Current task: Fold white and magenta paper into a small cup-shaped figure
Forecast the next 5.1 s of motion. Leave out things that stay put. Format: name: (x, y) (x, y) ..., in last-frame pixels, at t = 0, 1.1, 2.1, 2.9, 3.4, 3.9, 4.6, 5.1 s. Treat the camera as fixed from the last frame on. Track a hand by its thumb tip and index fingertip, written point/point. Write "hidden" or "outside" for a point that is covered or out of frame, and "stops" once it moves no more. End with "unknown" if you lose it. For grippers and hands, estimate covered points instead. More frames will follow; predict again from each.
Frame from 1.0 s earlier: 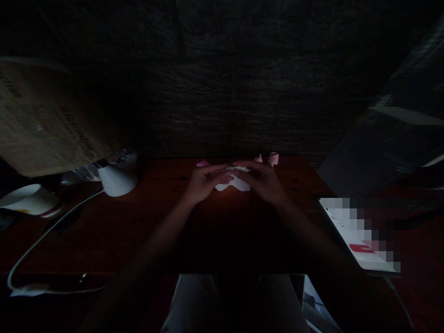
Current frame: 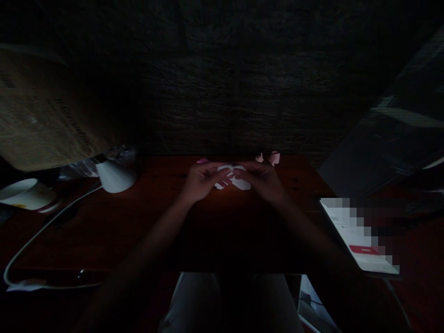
left hand: (231, 170)/(232, 168) (230, 166)/(227, 182) (238, 184)/(232, 186) (236, 177)/(231, 180) (230, 170)/(229, 164) (229, 168)/(227, 165) (230, 168)/(233, 164) (227, 166)/(231, 165)
right hand: (235, 170)/(232, 167) (235, 166)/(231, 168) (229, 176)/(229, 175) (232, 168)/(233, 172) (229, 174)/(228, 174) (228, 174)/(224, 175) (226, 175)/(226, 181) (223, 180)/(224, 185)

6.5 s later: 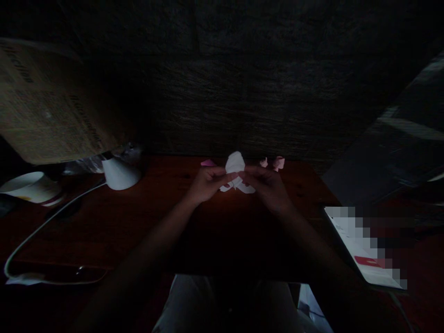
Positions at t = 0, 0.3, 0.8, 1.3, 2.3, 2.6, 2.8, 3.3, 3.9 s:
white no-show sock: (235, 165) (258, 159) (254, 164) (251, 164) (241, 167) (236, 174) (238, 175) (241, 164) (240, 168)
white no-show sock: (241, 186) (241, 186) (229, 175) (230, 202) (231, 200) (231, 200) (231, 201) (231, 196) (231, 196)
left hand: (237, 176)/(234, 179) (232, 185)/(227, 159) (224, 168)/(223, 169) (242, 186)/(238, 174) (243, 186)/(242, 178) (241, 183)/(240, 178) (241, 184)/(239, 180) (239, 179)/(240, 175) (240, 178)/(236, 180)
right hand: (241, 173)/(239, 172) (262, 164)/(262, 165) (257, 167)/(256, 166) (251, 169)/(253, 165) (241, 174)/(244, 171) (238, 177)/(240, 172) stops

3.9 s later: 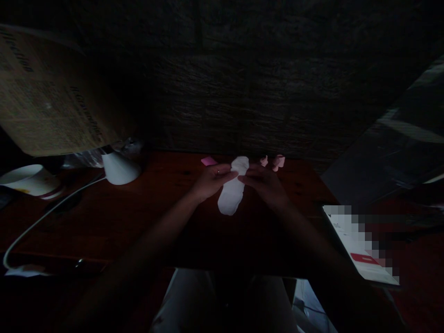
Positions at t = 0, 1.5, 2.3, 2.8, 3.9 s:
white no-show sock: (240, 166) (233, 172) (236, 181) (236, 179) (241, 184)
white no-show sock: (231, 193) (229, 195) (229, 198) (231, 197) (246, 198)
left hand: (240, 176)/(236, 179) (238, 174)/(239, 175) (238, 180)/(241, 166) (234, 175)/(237, 168) (236, 175)/(239, 163)
right hand: (238, 178)/(239, 174) (237, 177)/(234, 171) (239, 177)/(238, 172) (237, 180)/(238, 172) (236, 178)/(238, 185)

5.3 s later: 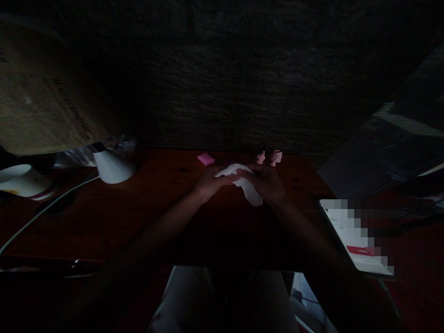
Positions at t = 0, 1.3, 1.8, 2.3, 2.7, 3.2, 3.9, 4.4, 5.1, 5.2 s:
white no-show sock: (241, 176) (242, 174) (239, 174) (244, 165) (239, 172) (238, 171) (236, 168) (237, 172) (233, 172) (232, 173)
white no-show sock: (250, 190) (241, 189) (238, 190) (240, 175) (239, 183) (236, 181) (236, 178) (237, 182) (232, 184) (231, 185)
left hand: (240, 177)/(238, 171) (232, 168)/(234, 161) (231, 165)/(233, 160) (233, 157)/(230, 169) (236, 163)/(234, 172) (235, 160)/(227, 175) (231, 162)/(229, 162) (238, 170)/(235, 168) (233, 166)/(231, 166) (233, 165)/(230, 166)
right hand: (236, 171)/(236, 173) (241, 165)/(239, 167) (241, 165)/(239, 163) (249, 163)/(248, 156) (247, 171)/(237, 165) (250, 168)/(242, 161) (238, 166)/(239, 155) (238, 165)/(239, 160) stops

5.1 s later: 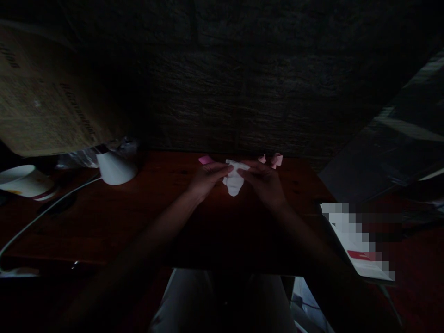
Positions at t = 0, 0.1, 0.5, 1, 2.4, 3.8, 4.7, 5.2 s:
white no-show sock: (234, 175) (233, 176) (234, 178) (233, 178) (233, 175) (228, 174) (235, 169) (227, 188)
white no-show sock: (233, 187) (232, 188) (234, 187) (234, 188) (228, 184) (226, 186) (227, 187) (223, 195)
left hand: (234, 169)/(231, 169) (234, 168)/(231, 168) (232, 163)/(233, 169) (235, 168)/(232, 169) (232, 172)/(231, 167) (231, 165)/(228, 161) (234, 173)/(234, 164) (232, 178)/(229, 184)
right hand: (237, 171)/(238, 165) (238, 170)/(238, 165) (236, 171)/(235, 167) (239, 169)/(240, 159) (238, 175)/(235, 169) (232, 177)/(233, 169) (259, 153)/(252, 165) (240, 172)/(244, 180)

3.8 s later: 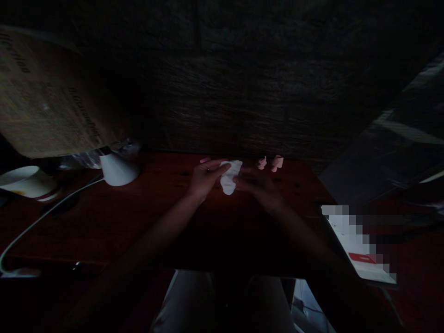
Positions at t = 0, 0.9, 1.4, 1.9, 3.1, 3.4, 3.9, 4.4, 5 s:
white no-show sock: (230, 174) (236, 169) (228, 187) (223, 187) (228, 179) (237, 189) (234, 201) (228, 198) (228, 198)
white no-show sock: (228, 186) (229, 187) (224, 195) (219, 197) (223, 187) (234, 190) (233, 203) hidden hidden
left hand: (233, 165)/(229, 161) (236, 173)/(236, 164) (233, 178)/(230, 184) (231, 183)/(232, 180) (232, 173)/(231, 173) (235, 193)/(241, 182) (240, 217)/(233, 184) (252, 206)/(242, 177) (261, 211)/(249, 183)
right hand: (234, 177)/(235, 170) (260, 154)/(254, 165) (241, 172)/(245, 180) (238, 180)/(239, 183) (244, 170)/(244, 167) (257, 187)/(251, 181) (257, 174)/(250, 175) (244, 192)/(242, 194) (253, 177)/(249, 184)

